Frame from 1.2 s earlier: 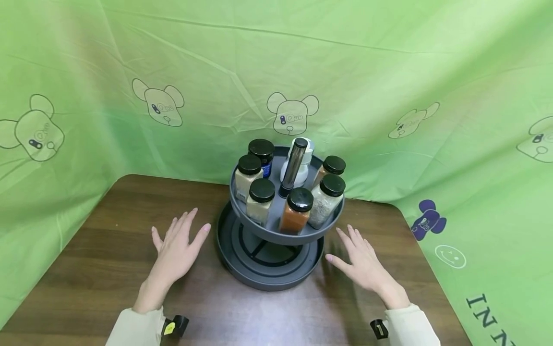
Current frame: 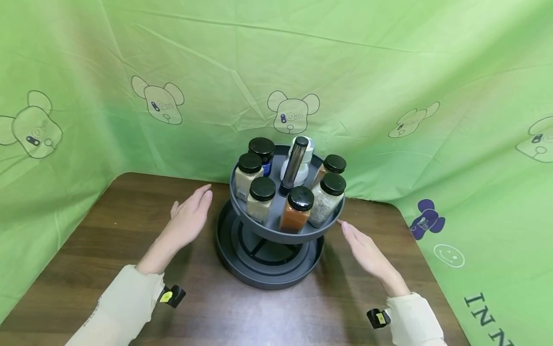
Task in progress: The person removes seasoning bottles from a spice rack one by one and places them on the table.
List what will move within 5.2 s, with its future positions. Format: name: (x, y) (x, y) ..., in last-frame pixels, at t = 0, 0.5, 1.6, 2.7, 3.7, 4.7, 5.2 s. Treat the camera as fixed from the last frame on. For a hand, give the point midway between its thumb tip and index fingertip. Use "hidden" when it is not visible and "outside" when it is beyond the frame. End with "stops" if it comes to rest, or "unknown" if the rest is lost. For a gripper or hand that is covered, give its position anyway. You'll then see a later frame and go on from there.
left hand: (213, 187) (211, 168) (237, 158) (249, 148) (251, 154) stops
right hand: (348, 224) (355, 201) (345, 182) (346, 186) (346, 184) (335, 144) (312, 144)

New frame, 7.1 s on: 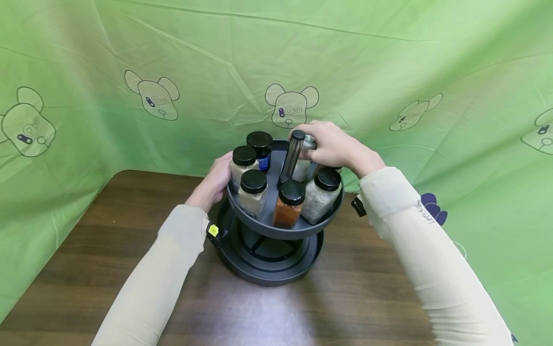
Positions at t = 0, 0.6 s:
right hand: (300, 146) (307, 134)

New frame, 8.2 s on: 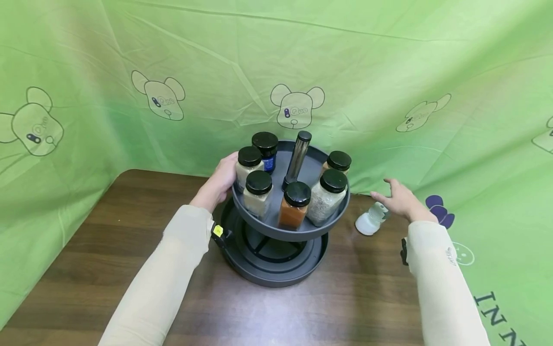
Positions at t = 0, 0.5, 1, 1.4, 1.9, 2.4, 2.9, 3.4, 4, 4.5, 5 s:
right hand: (385, 185) (382, 170) (390, 160) (383, 156) (369, 154) (352, 160) (342, 165) stops

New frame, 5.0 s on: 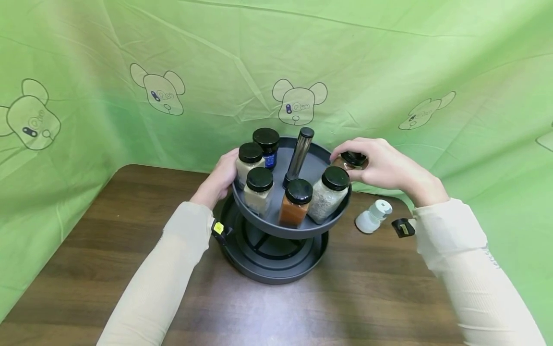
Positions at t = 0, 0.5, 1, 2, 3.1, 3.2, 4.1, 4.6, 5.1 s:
brown spice jar with black lid: (345, 166) (349, 164) (351, 163) (361, 162) (386, 165) (389, 166) (403, 174) (407, 177) (412, 181)
right hand: (345, 165) (347, 162) (349, 159) (359, 153) (387, 155) (390, 156) (405, 164) (409, 167) (414, 173)

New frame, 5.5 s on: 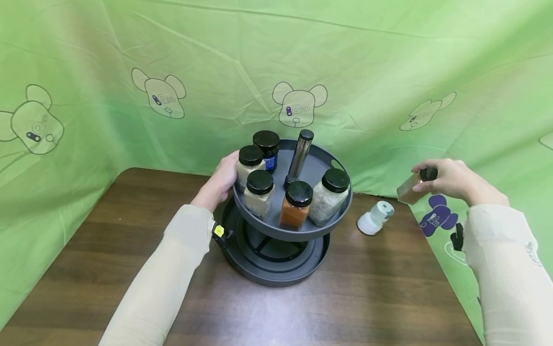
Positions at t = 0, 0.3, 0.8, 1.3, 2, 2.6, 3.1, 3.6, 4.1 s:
brown spice jar with black lid: (416, 186) (416, 193) (413, 200) (409, 209) (401, 214) (398, 217) (395, 219) (394, 222) (391, 224)
right hand: (420, 181) (422, 186) (418, 192) (415, 201) (409, 207) (407, 211) (405, 213) (406, 216) (403, 217)

